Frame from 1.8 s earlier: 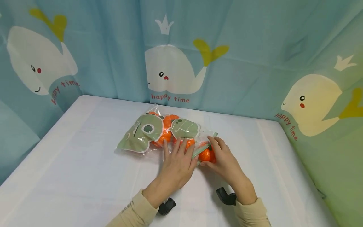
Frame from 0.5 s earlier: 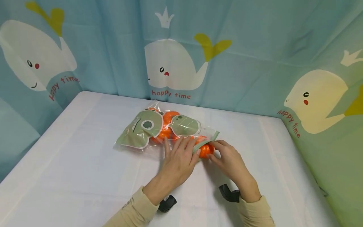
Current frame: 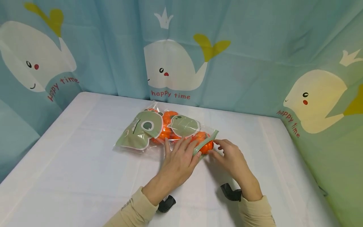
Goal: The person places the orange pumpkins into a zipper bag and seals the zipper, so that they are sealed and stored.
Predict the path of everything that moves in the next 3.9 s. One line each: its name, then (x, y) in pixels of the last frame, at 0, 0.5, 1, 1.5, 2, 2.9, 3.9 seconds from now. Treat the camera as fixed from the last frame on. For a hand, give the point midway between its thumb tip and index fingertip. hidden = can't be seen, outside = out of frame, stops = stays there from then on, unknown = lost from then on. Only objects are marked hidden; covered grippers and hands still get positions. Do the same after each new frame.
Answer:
clear zipper bag with green cartoon print: (166, 132) (166, 133) (164, 133) (164, 135) (165, 136) (166, 136) (176, 131)
small orange pumpkin: (206, 146) (205, 145) (200, 136) (200, 139) (200, 139) (200, 139) (211, 132)
left hand: (199, 147) (200, 148) (200, 148) (202, 157) (191, 175) (181, 167) (176, 143)
right hand: (211, 149) (204, 160) (202, 153) (215, 146) (215, 135) (215, 132) (229, 125)

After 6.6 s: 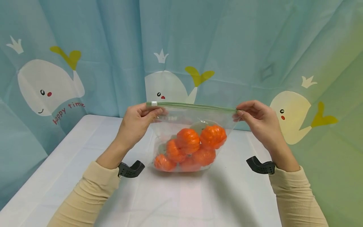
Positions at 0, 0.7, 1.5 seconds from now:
right hand: (238, 112) (231, 102) (195, 99)

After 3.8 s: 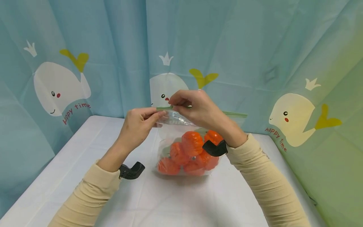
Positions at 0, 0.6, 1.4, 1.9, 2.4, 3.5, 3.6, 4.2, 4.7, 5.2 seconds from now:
clear zipper bag with green cartoon print: (192, 142) (192, 142) (190, 142) (190, 141) (190, 142) (189, 141) (189, 141) (190, 143) (193, 158) (192, 152)
small orange pumpkin: (213, 138) (215, 140) (214, 139) (213, 137) (212, 137) (212, 137) (212, 138) (212, 141) (215, 153) (215, 143)
left hand: (166, 116) (167, 117) (164, 116) (163, 115) (162, 115) (159, 115) (160, 116) (167, 134) (175, 149) (173, 143)
right hand: (171, 108) (173, 108) (192, 109) (203, 109) (215, 110) (233, 111) (233, 112) (226, 122) (213, 151) (213, 145)

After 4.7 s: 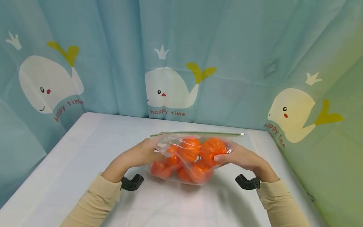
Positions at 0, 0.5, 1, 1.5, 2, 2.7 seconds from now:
clear zipper bag with green cartoon print: (190, 157) (190, 150) (192, 140) (183, 157) (183, 165) (181, 164)
small orange pumpkin: (213, 151) (213, 142) (211, 140) (202, 163) (199, 177) (197, 179)
left hand: (171, 147) (169, 142) (166, 134) (162, 151) (167, 150) (174, 160)
right hand: (211, 150) (211, 143) (210, 140) (205, 164) (213, 163) (196, 168)

